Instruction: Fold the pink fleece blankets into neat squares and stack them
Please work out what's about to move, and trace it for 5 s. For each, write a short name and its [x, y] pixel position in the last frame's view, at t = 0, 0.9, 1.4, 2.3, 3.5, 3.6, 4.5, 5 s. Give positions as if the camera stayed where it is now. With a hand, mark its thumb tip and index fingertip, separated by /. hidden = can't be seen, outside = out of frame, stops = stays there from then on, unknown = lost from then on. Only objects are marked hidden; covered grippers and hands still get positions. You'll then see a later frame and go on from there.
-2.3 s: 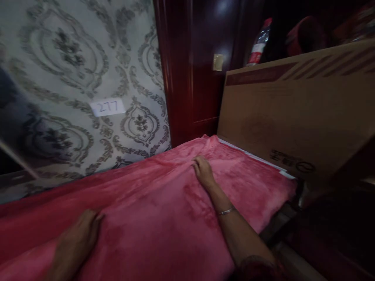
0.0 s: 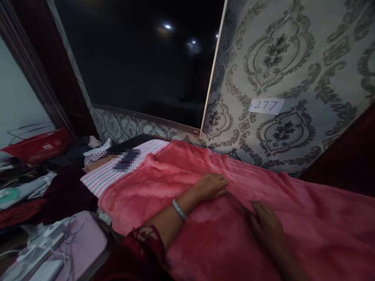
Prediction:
pink fleece blanket: [258, 215] [269, 230] [283, 246] outside [276, 224] [267, 220] [257, 209] [266, 213]
left hand: [227, 193]/[225, 189] [154, 162]/[157, 163] [144, 145]/[148, 145] [128, 115]/[128, 113] [162, 124]/[159, 124] [167, 134]/[164, 133] [164, 156]/[161, 152] [145, 176]/[140, 179]
right hand: [252, 210]/[246, 203] [250, 211]/[244, 203] [266, 216]/[260, 207] outside outside [333, 180]/[331, 180] [267, 202]/[257, 197] [274, 242]/[260, 230]

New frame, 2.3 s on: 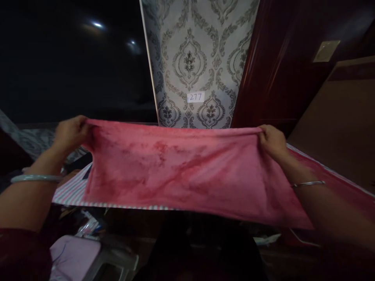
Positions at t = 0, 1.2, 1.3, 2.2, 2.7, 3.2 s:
pink fleece blanket: [217, 173] [207, 163] [207, 165] [205, 164] [206, 162] [212, 162]
left hand: [89, 124]/[88, 123] [123, 127]/[120, 128] [130, 135]/[127, 135] [133, 155]/[130, 153] [120, 174]/[116, 179] [113, 182]/[110, 183]
right hand: [259, 132]/[253, 133] [242, 125]/[243, 126] [231, 133]/[232, 134] [209, 158]/[205, 158] [214, 176]/[208, 175] [218, 183]/[213, 179]

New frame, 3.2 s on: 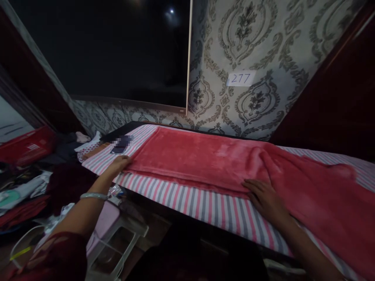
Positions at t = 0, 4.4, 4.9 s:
pink fleece blanket: [246, 165] [245, 171] [236, 170]
left hand: [133, 160]/[131, 161] [125, 156]/[122, 158] unknown
right hand: [248, 193]/[241, 185] [308, 221]/[297, 206] [304, 213]/[292, 202]

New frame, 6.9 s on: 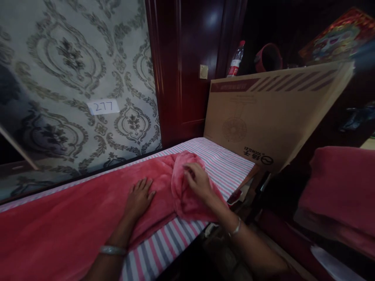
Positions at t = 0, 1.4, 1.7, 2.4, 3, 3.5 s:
pink fleece blanket: [114, 207] [105, 217] [81, 240] [83, 241] [90, 242] [97, 237]
left hand: [153, 191]/[152, 181] [152, 189]/[147, 176] [124, 225]/[124, 223] [124, 249]/[120, 259] [108, 262]/[107, 244] outside
right hand: [185, 171]/[181, 168] [125, 94]/[119, 75] [131, 163]/[120, 157] [165, 239]/[151, 241] [179, 238]/[172, 236] [176, 239]/[166, 240]

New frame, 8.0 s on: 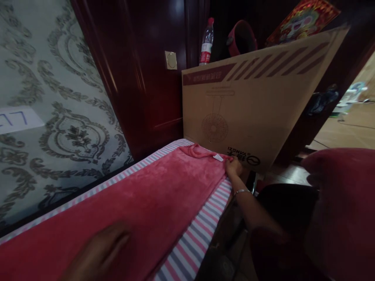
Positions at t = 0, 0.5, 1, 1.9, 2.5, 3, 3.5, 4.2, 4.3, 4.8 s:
pink fleece blanket: [117, 222] [161, 197] [178, 189] [183, 194] [177, 200] [135, 206] [62, 277] outside outside outside
left hand: [132, 225]/[139, 225] [190, 150]/[192, 150] [188, 133]/[187, 134] [188, 140]/[186, 140] [191, 145]/[188, 138] [183, 221]/[191, 200] outside outside outside unknown

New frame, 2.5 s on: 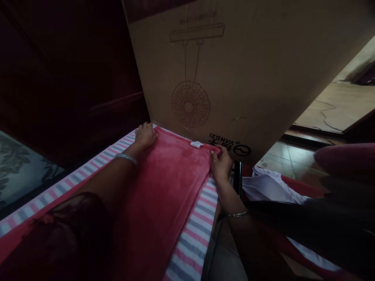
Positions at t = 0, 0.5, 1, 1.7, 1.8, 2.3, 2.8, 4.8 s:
pink fleece blanket: [141, 226] outside hidden hidden hidden hidden hidden outside
left hand: [158, 135]/[153, 126] outside/[156, 242] unknown

